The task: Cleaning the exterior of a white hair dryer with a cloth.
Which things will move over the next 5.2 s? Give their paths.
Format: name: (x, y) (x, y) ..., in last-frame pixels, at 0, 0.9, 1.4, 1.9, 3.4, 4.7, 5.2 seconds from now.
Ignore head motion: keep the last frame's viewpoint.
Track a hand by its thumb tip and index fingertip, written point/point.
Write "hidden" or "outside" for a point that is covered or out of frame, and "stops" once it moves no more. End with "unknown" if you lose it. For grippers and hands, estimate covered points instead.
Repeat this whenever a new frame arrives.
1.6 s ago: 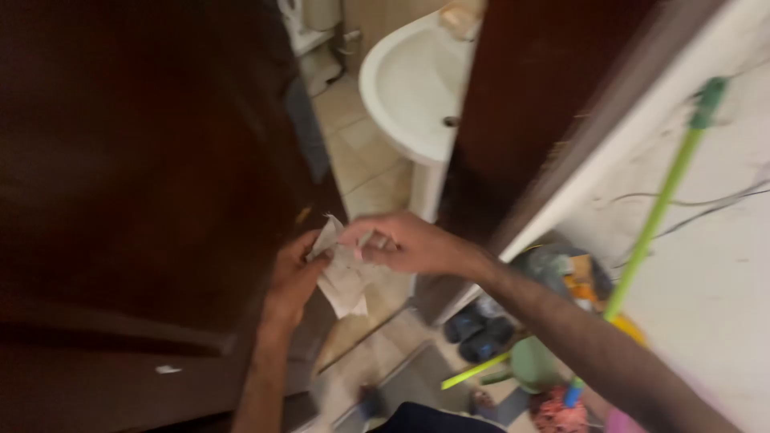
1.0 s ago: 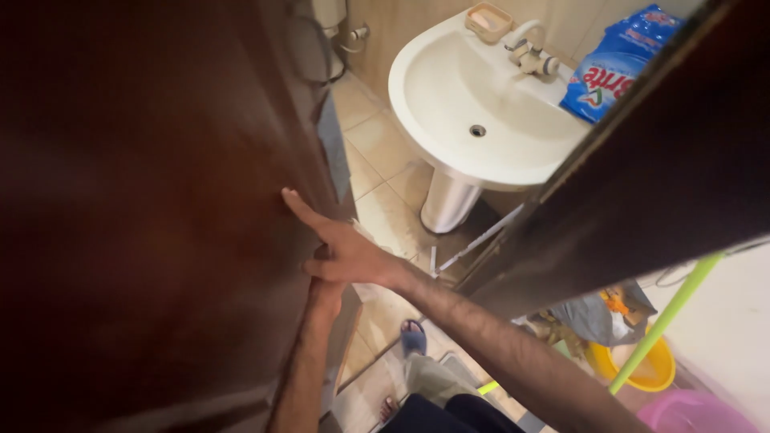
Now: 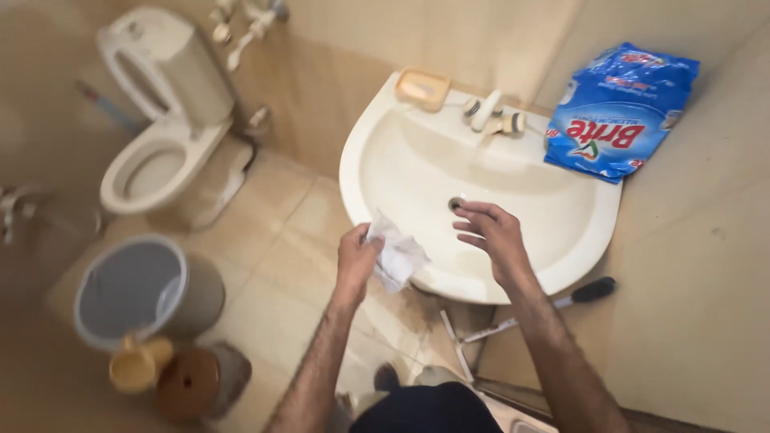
small off-white cloth: (396, 254) (390, 157) (443, 144) (469, 140) hidden (429, 138) hidden
cream tap knob with dark ring: (514, 123) (521, 122) (515, 98) (515, 98) (515, 98) (514, 87) (509, 93)
left hand: (383, 238)/(386, 229) (393, 142)/(391, 140) (444, 133)/(451, 136) (459, 143)/(475, 142) (454, 140)/(463, 152) (427, 137)/(441, 138) (441, 122)/(428, 121)
right hand: (474, 215)/(465, 207) (517, 108)/(523, 132) (513, 128)/(520, 122) (470, 133)/(477, 136) (477, 129)/(483, 133) (521, 88)/(535, 82) (515, 96)/(514, 95)

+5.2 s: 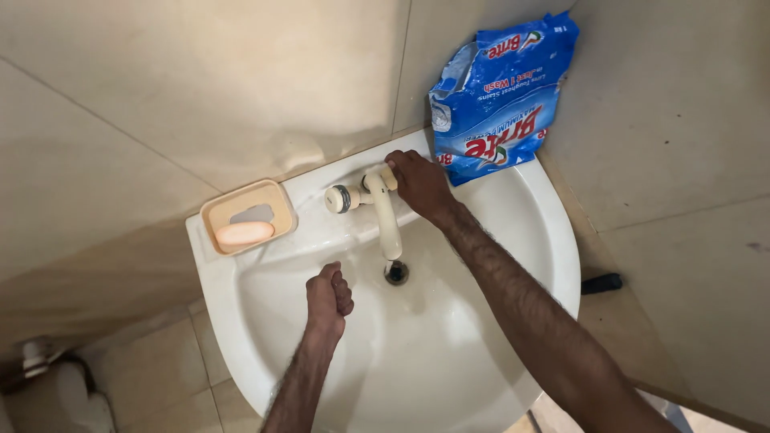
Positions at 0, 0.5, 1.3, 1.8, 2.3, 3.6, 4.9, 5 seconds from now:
small off-white cloth: hidden hidden (359, 324) (355, 332) (447, 372) hidden outside outside
left hand: (337, 264)/(327, 285) (333, 279)/(329, 311) (372, 332)/(358, 304) (349, 318)/(347, 300) (411, 350)/(421, 322) (418, 339)/(431, 336) outside outside
right hand: (393, 166)/(390, 163) (394, 157)/(407, 162) (399, 159)/(404, 160) (424, 241)/(422, 244) (443, 362)/(438, 337) (508, 331)/(473, 349) outside outside

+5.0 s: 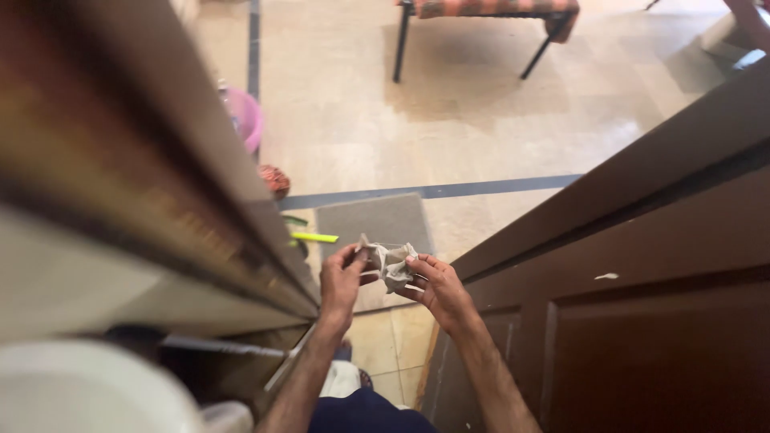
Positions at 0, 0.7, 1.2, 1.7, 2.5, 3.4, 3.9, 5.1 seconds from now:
small off-white cloth: (390, 263) (427, 79) outside outside outside outside outside outside
left hand: (364, 248)/(374, 246) (400, 49)/(411, 65) outside outside outside outside outside outside
right hand: (411, 259)/(402, 259) (459, 77)/(450, 82) outside outside outside outside outside outside

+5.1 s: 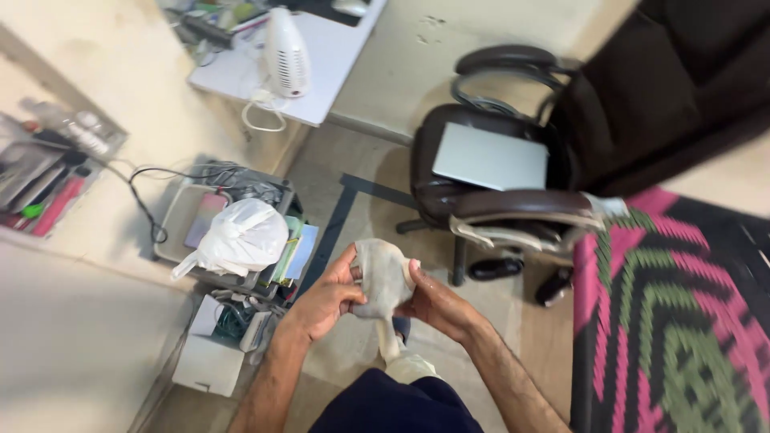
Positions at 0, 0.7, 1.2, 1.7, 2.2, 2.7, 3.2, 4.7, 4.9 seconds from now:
small off-white cloth: (381, 279) (391, 152) (378, 92) (361, 16) outside outside outside outside outside
left hand: (364, 297)/(379, 249) (380, 160)/(373, 152) (362, 85)/(354, 80) (351, 11)/(347, 6) outside outside outside outside outside
right hand: (417, 265)/(381, 273) (418, 144)/(413, 147) (400, 72)/(403, 79) (373, 1)/(370, 13) outside outside outside outside outside

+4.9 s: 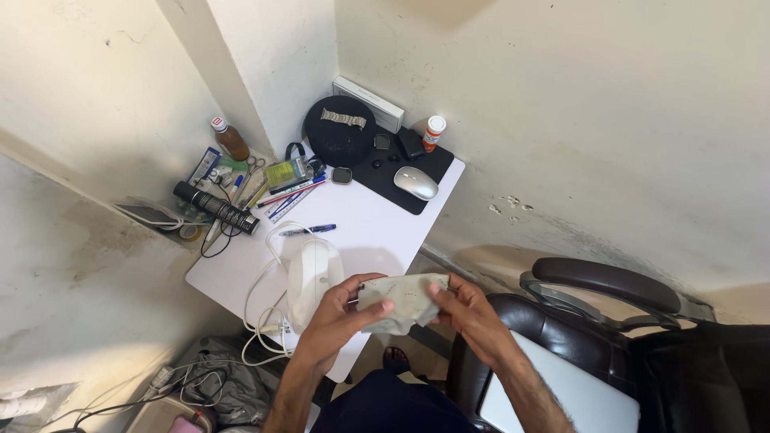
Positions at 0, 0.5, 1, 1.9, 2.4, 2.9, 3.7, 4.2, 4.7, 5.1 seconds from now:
small off-white cloth: (401, 302) (396, 309) (396, 326) (336, 289) (303, 268) (310, 242) (347, 278) (347, 296) (389, 249) (393, 262)
white corded hair dryer: (313, 278) (313, 278) (313, 278) (319, 289) (310, 296) (312, 288) (293, 265) (293, 265) (307, 272) (315, 278)
left hand: (389, 305)/(387, 285) (360, 303)/(368, 304) (374, 305)/(383, 293) (297, 319)/(286, 292) (301, 320)/(275, 295) (298, 317)/(275, 292) (344, 278)/(328, 246) (346, 290)/(344, 289) (298, 260)/(290, 261) (325, 261)/(303, 258)
right hand: (439, 282)/(420, 289) (437, 311)/(423, 304) (395, 315)/(385, 303) (356, 307)/(338, 285) (325, 308)/(293, 280) (332, 267)/(305, 232) (378, 257)/(355, 273) (355, 281)/(353, 262) (392, 239)/(386, 243) (389, 237)/(385, 243)

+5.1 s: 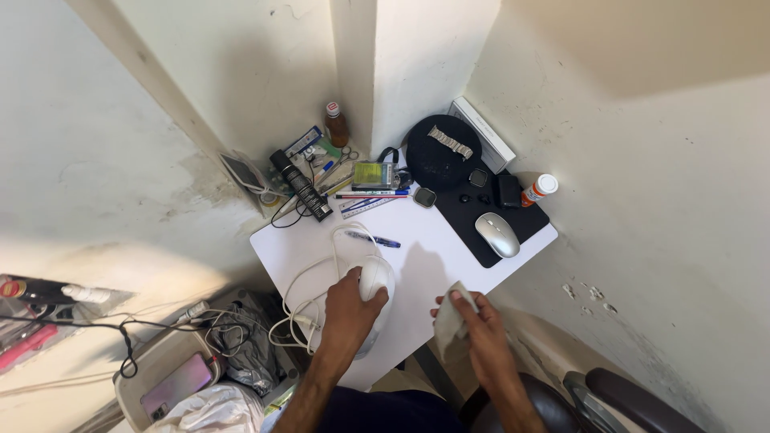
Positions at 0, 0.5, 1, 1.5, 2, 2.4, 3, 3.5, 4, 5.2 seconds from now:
small off-white cloth: (452, 320) (417, 306) (375, 292) (364, 269) (382, 260) (384, 260) (378, 260) (371, 262) (378, 253) (372, 257)
white corded hair dryer: (371, 306) (362, 306) (341, 300) (332, 291) (337, 287) stops
left hand: (386, 290)/(365, 274) (384, 272)/(369, 269) (364, 248)/(351, 261) (357, 243)/(345, 256) (358, 241)/(345, 254) (359, 243)/(344, 257) (355, 244)/(342, 253) (354, 240)/(337, 244) (354, 242)/(336, 243) (357, 240)/(345, 251)
right hand: (459, 294)/(451, 296) (411, 294)/(407, 288) (371, 304)/(355, 285) (368, 287)/(356, 257) (379, 274)/(365, 250) (380, 270)/(367, 251) (373, 270)/(356, 256) (364, 268)/(357, 253) (367, 251)/(370, 247) (362, 258)/(363, 249)

